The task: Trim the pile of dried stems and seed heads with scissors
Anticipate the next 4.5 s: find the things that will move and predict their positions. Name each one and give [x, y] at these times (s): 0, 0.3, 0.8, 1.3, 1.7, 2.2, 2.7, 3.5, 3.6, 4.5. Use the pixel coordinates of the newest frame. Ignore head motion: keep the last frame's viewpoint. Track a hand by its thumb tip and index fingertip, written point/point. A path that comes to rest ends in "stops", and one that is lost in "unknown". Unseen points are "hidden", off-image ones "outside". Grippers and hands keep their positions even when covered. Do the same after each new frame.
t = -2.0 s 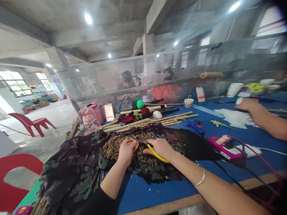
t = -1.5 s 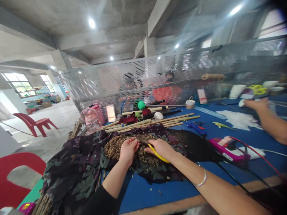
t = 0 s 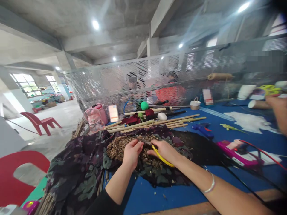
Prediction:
right hand: [148, 151]/[150, 148] [148, 151]/[150, 150] [148, 151]/[153, 149] [147, 152]/[152, 149] [148, 150]/[153, 147] [146, 156]/[147, 142] [147, 153]/[148, 145] [148, 150]/[150, 145] [148, 152]/[149, 142] [148, 151]/[152, 150]

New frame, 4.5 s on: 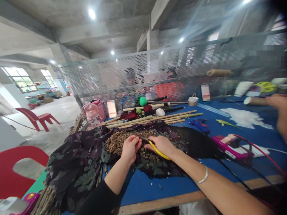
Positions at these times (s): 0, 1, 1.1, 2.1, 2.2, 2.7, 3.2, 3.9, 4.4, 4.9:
scissors with red and yellow handles: [152, 145] [155, 144] [157, 144] [171, 123] [171, 123] [168, 125] [156, 138] [151, 141] stops
small dried stem piece: hidden hidden hidden hidden hidden hidden [140, 129] [144, 138] stops
left hand: [140, 136]/[136, 137] [144, 136]/[145, 137] [141, 133]/[141, 136] [155, 134]/[158, 135] [155, 135]/[156, 136] [155, 133]/[156, 135] [141, 130]/[141, 130] [145, 135]/[145, 136] [143, 134]/[143, 135] [143, 135]/[144, 137]
right hand: [145, 145]/[150, 144] [151, 156]/[151, 138] [154, 156]/[152, 138] [164, 123]/[168, 119] [164, 123]/[167, 119] [162, 124]/[165, 120] [149, 141]/[150, 131] [144, 150]/[145, 133] [145, 147]/[146, 136] [145, 146]/[146, 137]

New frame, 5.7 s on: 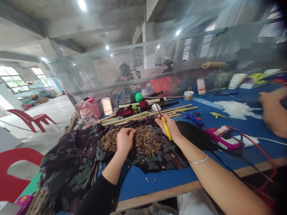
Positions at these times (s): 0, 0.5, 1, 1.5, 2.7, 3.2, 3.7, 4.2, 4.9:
scissors with red and yellow handles: [164, 121] [167, 119] [164, 120] [152, 128] [150, 128] [149, 130] [146, 138] stops
small dried stem piece: hidden hidden hidden [140, 133] [141, 131] [135, 129] [136, 133] stops
left hand: [134, 130]/[134, 130] [154, 133]/[153, 133] [154, 131]/[153, 132] [139, 134]/[139, 135] [140, 135]/[142, 135] [135, 129]/[137, 130] [136, 133]/[139, 135] stops
right hand: [156, 119]/[158, 119] [160, 117]/[161, 116] [157, 119]/[158, 116] [146, 132]/[145, 128] [143, 132]/[143, 127] [141, 137]/[142, 127] [139, 147]/[138, 131] [140, 148]/[138, 133] [140, 148]/[140, 133]

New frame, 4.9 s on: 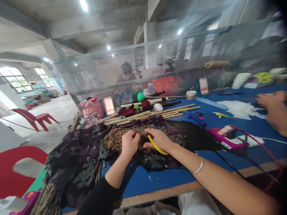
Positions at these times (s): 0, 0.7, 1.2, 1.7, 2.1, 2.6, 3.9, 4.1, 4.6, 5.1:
blue hot glue gun: [196, 116] [196, 116] [196, 116] [196, 116] [196, 116] [196, 116] [191, 103] [185, 107] [185, 106] [180, 107]
left hand: [138, 133]/[142, 135] [138, 130]/[140, 132] [139, 133]/[142, 132] [138, 133]/[141, 136] [138, 133]/[140, 138] [141, 133]/[140, 140] [142, 133]/[145, 139] [142, 133]/[145, 139] [143, 133]/[146, 139] [144, 133]/[148, 140]
right hand: [143, 147]/[142, 133] [143, 144]/[143, 130] [143, 146]/[144, 132] [143, 144]/[145, 136] [143, 142]/[146, 137] [145, 135]/[149, 127] [193, 105]/[185, 110] [188, 112]/[183, 111] [189, 107]/[182, 111] [185, 113]/[182, 109]

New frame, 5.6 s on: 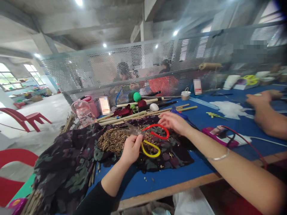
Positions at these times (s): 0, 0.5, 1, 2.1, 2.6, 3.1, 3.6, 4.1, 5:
scissors with red and yellow handles: [144, 137] [151, 124] [167, 117] [162, 120] [164, 125] [164, 135] [184, 141] [167, 122] [152, 120]
left hand: [141, 134]/[143, 142] [142, 122]/[140, 117] [150, 137]/[154, 139] [141, 132]/[143, 132] [136, 131]/[137, 129] [133, 132]/[134, 130] [141, 149]/[142, 148] [146, 145]/[145, 146] [136, 132]/[134, 132]
right hand: [163, 116]/[161, 116] [153, 132]/[144, 123] [163, 122]/[161, 110] [159, 126]/[155, 114] [165, 129]/[162, 121] [168, 140]/[163, 128] [183, 146]/[179, 135] [163, 124]/[164, 120] [146, 124]/[147, 114]

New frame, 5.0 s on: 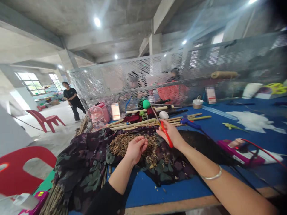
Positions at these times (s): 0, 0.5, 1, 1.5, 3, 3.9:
scissors with red and yellow handles: [163, 128] [156, 138] [157, 137] [156, 138] [152, 147] [152, 146]
small dried stem piece: hidden [149, 142] [151, 143] [144, 136] [140, 139] [140, 138]
left hand: [146, 139]/[144, 139] [152, 142]/[149, 143] [152, 143]/[152, 146] [146, 137]/[147, 140] [141, 139]/[145, 142] [141, 138]/[144, 143]
right hand: [157, 131]/[157, 122] [150, 141]/[149, 132] [151, 141]/[151, 130] [150, 143]/[151, 131] [147, 154]/[145, 138] [147, 154]/[146, 138]

